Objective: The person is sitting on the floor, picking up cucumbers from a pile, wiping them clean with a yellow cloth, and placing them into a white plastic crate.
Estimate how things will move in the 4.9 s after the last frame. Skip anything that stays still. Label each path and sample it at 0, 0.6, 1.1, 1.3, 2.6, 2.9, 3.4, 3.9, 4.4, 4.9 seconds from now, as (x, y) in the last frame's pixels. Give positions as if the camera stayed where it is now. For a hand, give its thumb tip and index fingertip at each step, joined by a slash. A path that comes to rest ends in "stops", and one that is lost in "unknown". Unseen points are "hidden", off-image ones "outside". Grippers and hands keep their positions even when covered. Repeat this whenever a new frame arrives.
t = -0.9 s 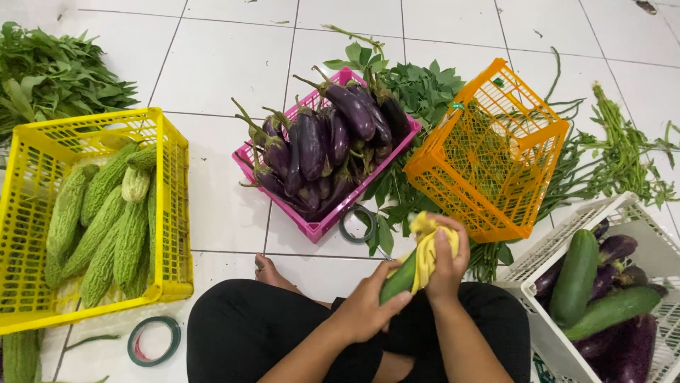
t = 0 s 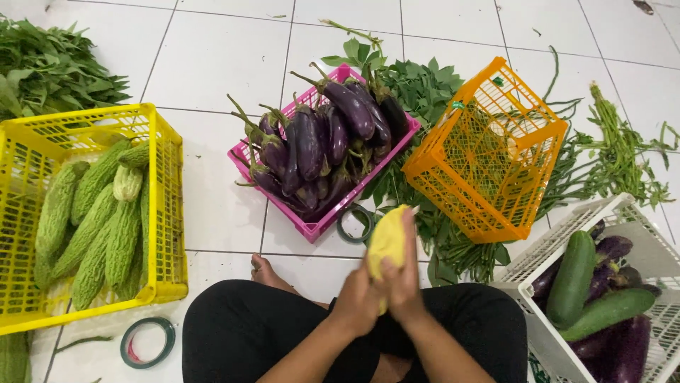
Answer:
green cucumber: (407, 275) (410, 278) (383, 269) (374, 249) (412, 290) (398, 287) (385, 261) (369, 267) (338, 195) (400, 252)
yellow cloth: (388, 243) (423, 240) (423, 251) (405, 254) (436, 266) (420, 259) (409, 231) (378, 210) (331, 243) (411, 202)
left hand: (383, 277)/(386, 254) (415, 321)/(407, 256) (329, 233)/(386, 256) (310, 233)/(371, 230) (414, 312)/(410, 305) (398, 323)/(403, 293) (394, 264)/(379, 252) (364, 234)/(385, 210) (303, 213)/(327, 175) (413, 301)/(400, 218)
right hand: (384, 260)/(407, 213) (452, 230)/(425, 210) (439, 237)/(434, 229) (420, 238)/(416, 229) (443, 255)/(430, 256) (420, 245)/(413, 237) (405, 220)/(410, 218) (362, 233)/(377, 189) (323, 271)/(336, 227) (448, 199)/(430, 189)

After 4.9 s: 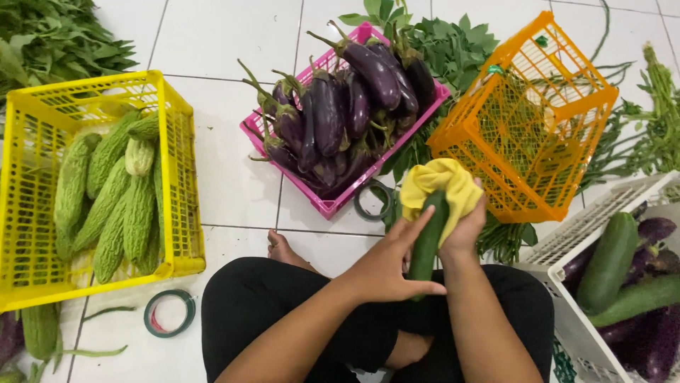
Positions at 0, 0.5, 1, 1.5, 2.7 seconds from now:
green cucumber: (427, 243) (432, 230) (398, 209) (416, 209) (398, 239)
yellow cloth: (441, 189) (462, 195) (415, 212) (418, 210) (417, 221)
left hand: (441, 297)/(430, 207) (432, 241)/(408, 219) (410, 226)/(401, 196) (422, 224)/(414, 182) (408, 246)/(392, 242)
right hand: (483, 187)/(463, 175) (504, 185)/(480, 171) (452, 184)/(425, 186) (454, 212)/(428, 193) (417, 189)/(419, 199)

